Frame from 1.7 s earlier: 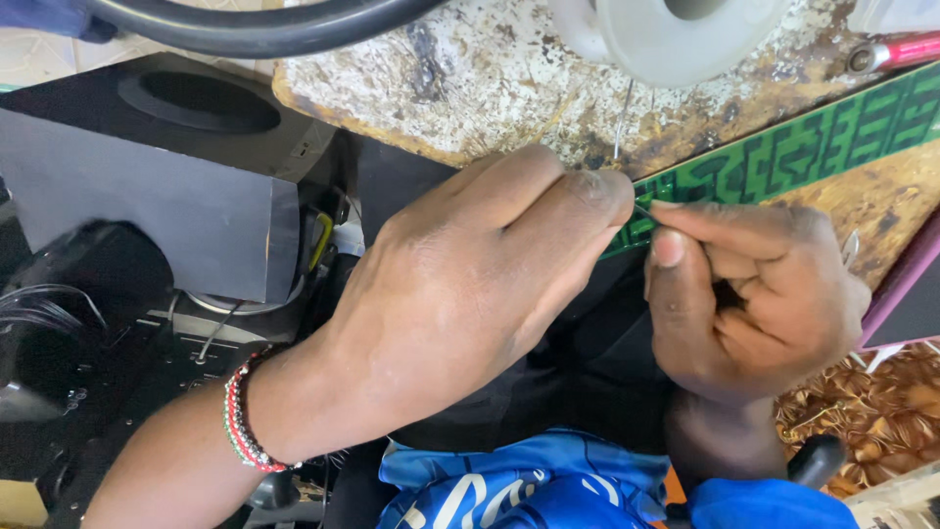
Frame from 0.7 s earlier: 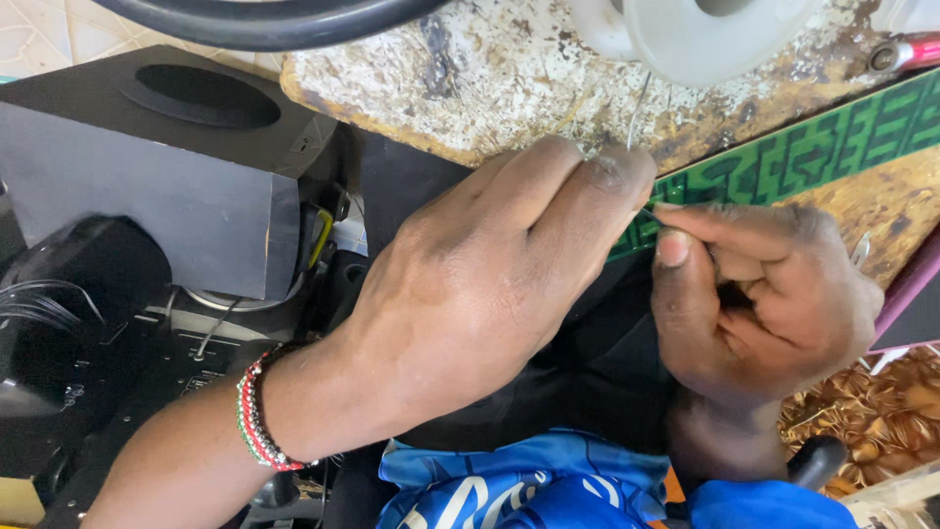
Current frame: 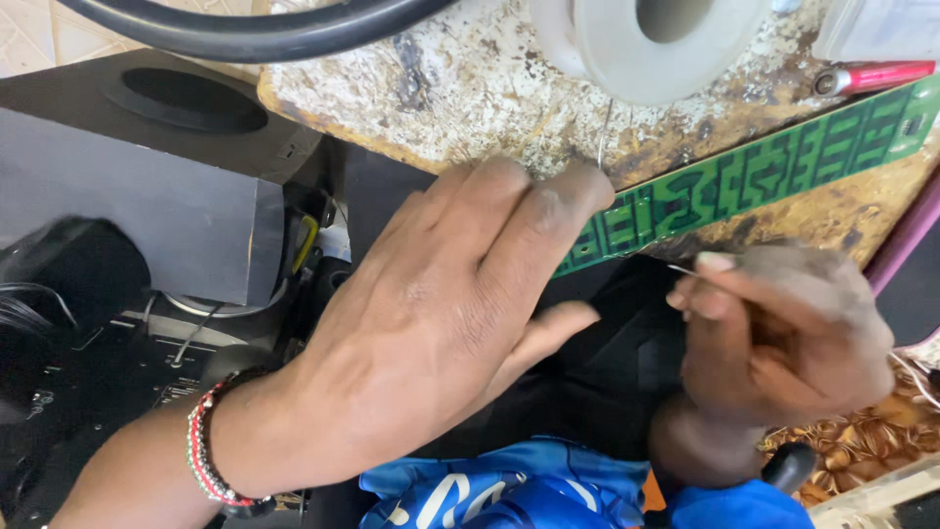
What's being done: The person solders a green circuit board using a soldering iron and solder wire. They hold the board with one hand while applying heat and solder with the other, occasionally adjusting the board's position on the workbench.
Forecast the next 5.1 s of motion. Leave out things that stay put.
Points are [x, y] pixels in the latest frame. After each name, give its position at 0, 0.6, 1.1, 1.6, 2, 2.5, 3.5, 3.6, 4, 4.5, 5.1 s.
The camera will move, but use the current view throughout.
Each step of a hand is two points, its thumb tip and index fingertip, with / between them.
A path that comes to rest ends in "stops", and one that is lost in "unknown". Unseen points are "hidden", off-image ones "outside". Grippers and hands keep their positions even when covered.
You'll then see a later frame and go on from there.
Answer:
small thin metal blade: [684, 270] [634, 264] [635, 265] [634, 264] [645, 269] [672, 263] [682, 243] stops
left hand: [589, 303]/[595, 196] [552, 254]/[583, 193] [555, 251]/[584, 194] [557, 255]/[584, 195] [546, 271]/[585, 198] [552, 295]/[585, 196] [564, 289]/[592, 200] stops
right hand: [708, 279]/[711, 264] [647, 284]/[660, 271] [649, 281]/[661, 271] [649, 278]/[661, 268] [659, 282]/[675, 268] [697, 261]/[708, 249] [706, 242]/[713, 236] [708, 242]/[716, 235] [714, 243]/[717, 233] [710, 250]/[719, 238] [710, 239]/[712, 231]

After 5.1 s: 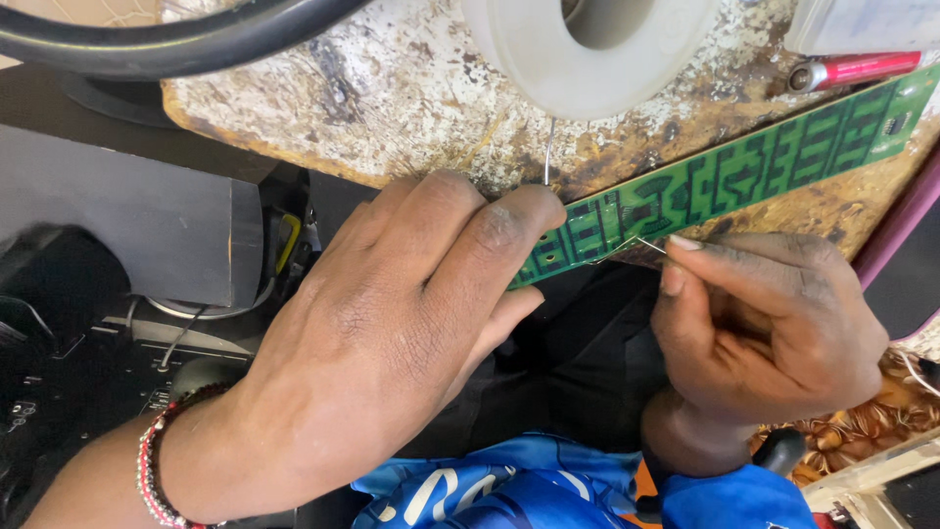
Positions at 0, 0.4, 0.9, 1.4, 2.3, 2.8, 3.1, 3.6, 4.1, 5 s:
green circuit board: [717, 181] [717, 181] [717, 181] [717, 181] [717, 181] [688, 192] [687, 207] [710, 419] [715, 416] [715, 525]
small thin metal blade: [654, 247] [646, 249] [653, 244] [683, 249] [756, 246] [746, 264] stops
left hand: [528, 301]/[549, 213] [526, 301]/[547, 211] [525, 306]/[547, 209] [559, 313]/[545, 232] [413, 200]/[552, 163] [520, 298]/[474, 275] [534, 298]/[514, 314] outside outside outside
right hand: [682, 244]/[685, 234] [678, 246]/[680, 236] [683, 239]/[683, 234] [713, 253]/[719, 237] [783, 251]/[798, 241] [879, 253]/outside [907, 238]/outside outside [899, 411]/[933, 345] unknown

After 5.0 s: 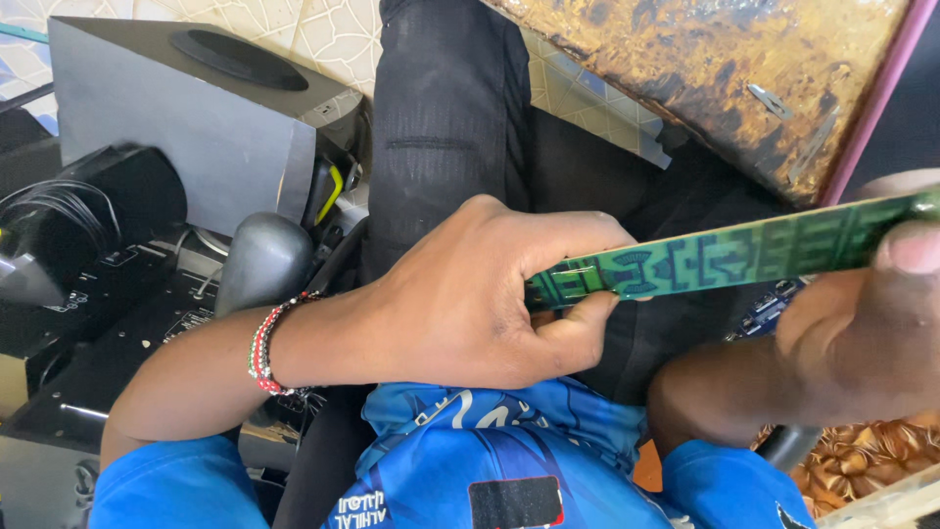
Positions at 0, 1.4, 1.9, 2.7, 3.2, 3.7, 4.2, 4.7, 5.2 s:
green circuit board: [737, 254] [689, 198] [705, 181] [718, 201] [728, 202] stops
left hand: [584, 304]/[612, 302] [553, 295]/[577, 280] [577, 309]/[594, 286] [577, 293]/[615, 286] [566, 310]/[610, 297] [563, 312]/[610, 297] [569, 309]/[614, 286] [575, 300]/[614, 289] [593, 291]/[613, 293]

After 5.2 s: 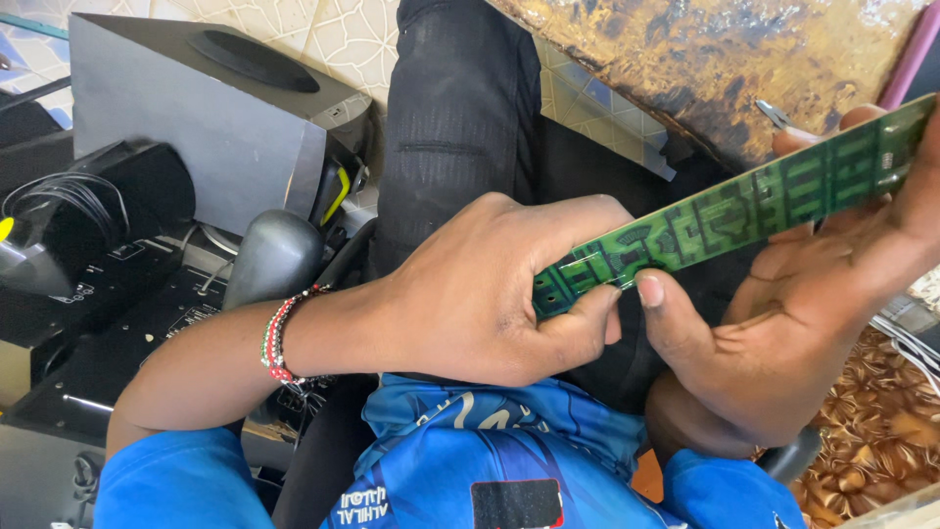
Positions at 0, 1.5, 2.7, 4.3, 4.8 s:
green circuit board: [734, 213] [732, 214] [724, 219] [681, 127] [644, 161]
left hand: [601, 294]/[621, 297] [586, 292]/[606, 284] [591, 285]/[595, 289] [576, 208]/[578, 215] [560, 241]/[578, 233]
right hand: [639, 270]/[914, 159] [649, 283]/[913, 180] [641, 279]/[902, 196] outside unknown

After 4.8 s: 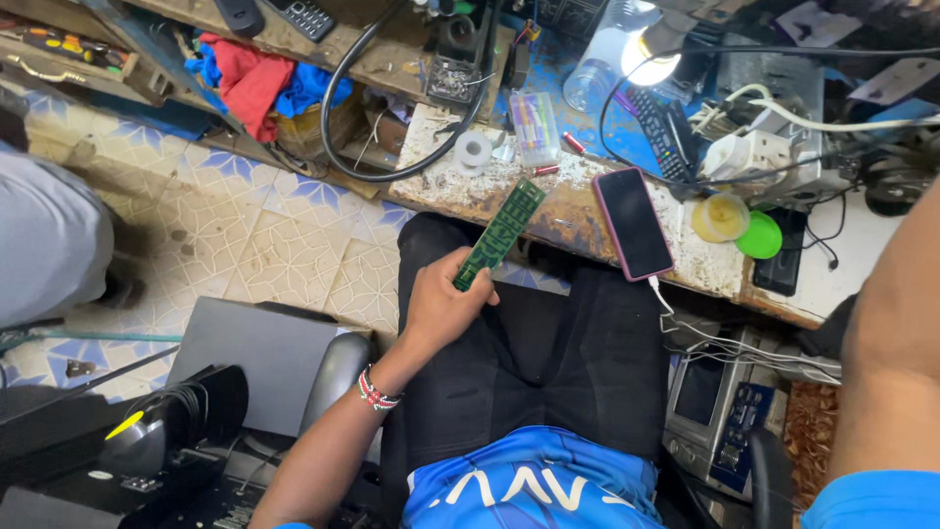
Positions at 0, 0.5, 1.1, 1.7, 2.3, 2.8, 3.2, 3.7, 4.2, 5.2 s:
green circuit board: [499, 235] [451, 223] [447, 210] [442, 210] [452, 212] [460, 225] stops
soldering iron: hidden [713, 305] [553, 233] [551, 230] [616, 277] [587, 310] stops
left hand: [484, 274]/[491, 272] [445, 265]/[455, 261] [436, 255]/[441, 258] [434, 252]/[436, 257] [436, 258]/[441, 251] [443, 269]/[444, 261] stops

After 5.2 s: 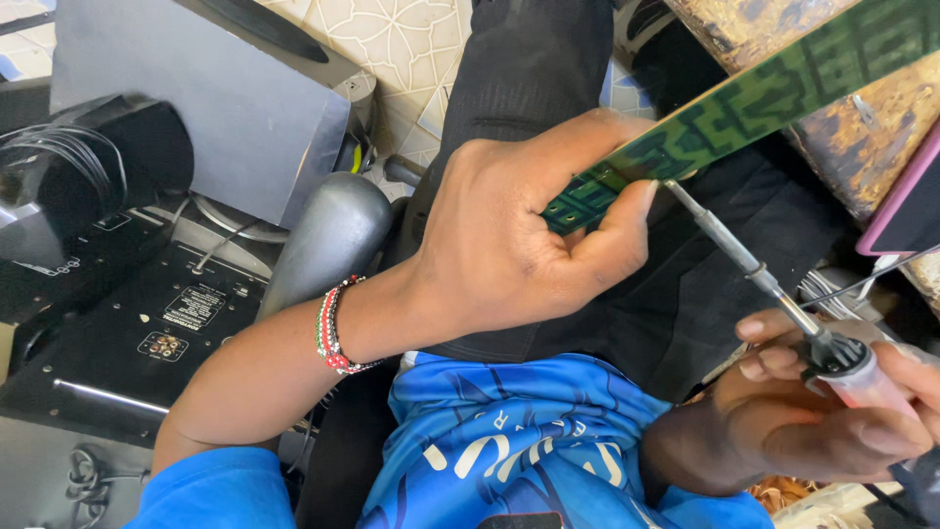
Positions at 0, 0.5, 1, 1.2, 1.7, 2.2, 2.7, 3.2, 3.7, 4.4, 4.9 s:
green circuit board: [749, 103] [749, 107] [745, 109] [745, 109] [745, 113] stops
soldering iron: [837, 354] [868, 370] [867, 372] [866, 374] [853, 373] [837, 370] [843, 371] [855, 380] [838, 377] [847, 378] [871, 401]
left hand: [639, 194]/[659, 164] [643, 195]/[659, 170] [639, 194]/[656, 175] [642, 199]/[655, 181] [639, 202]/[660, 175] [641, 203]/[663, 178] [642, 201]/[662, 175] [642, 207]/[649, 202] [641, 209]/[670, 197] [644, 206]/[659, 198] [649, 211]/[687, 214]
right hand: [885, 433]/[872, 359] [898, 452]/[822, 372] [918, 468]/[828, 380] [911, 469]/[840, 377] [907, 462]/[891, 370] [880, 449]/[872, 366] [890, 453]/[855, 377] [901, 471]/[890, 370] [882, 452]/[866, 386] [899, 462]/[886, 370] [904, 494]/[828, 399]

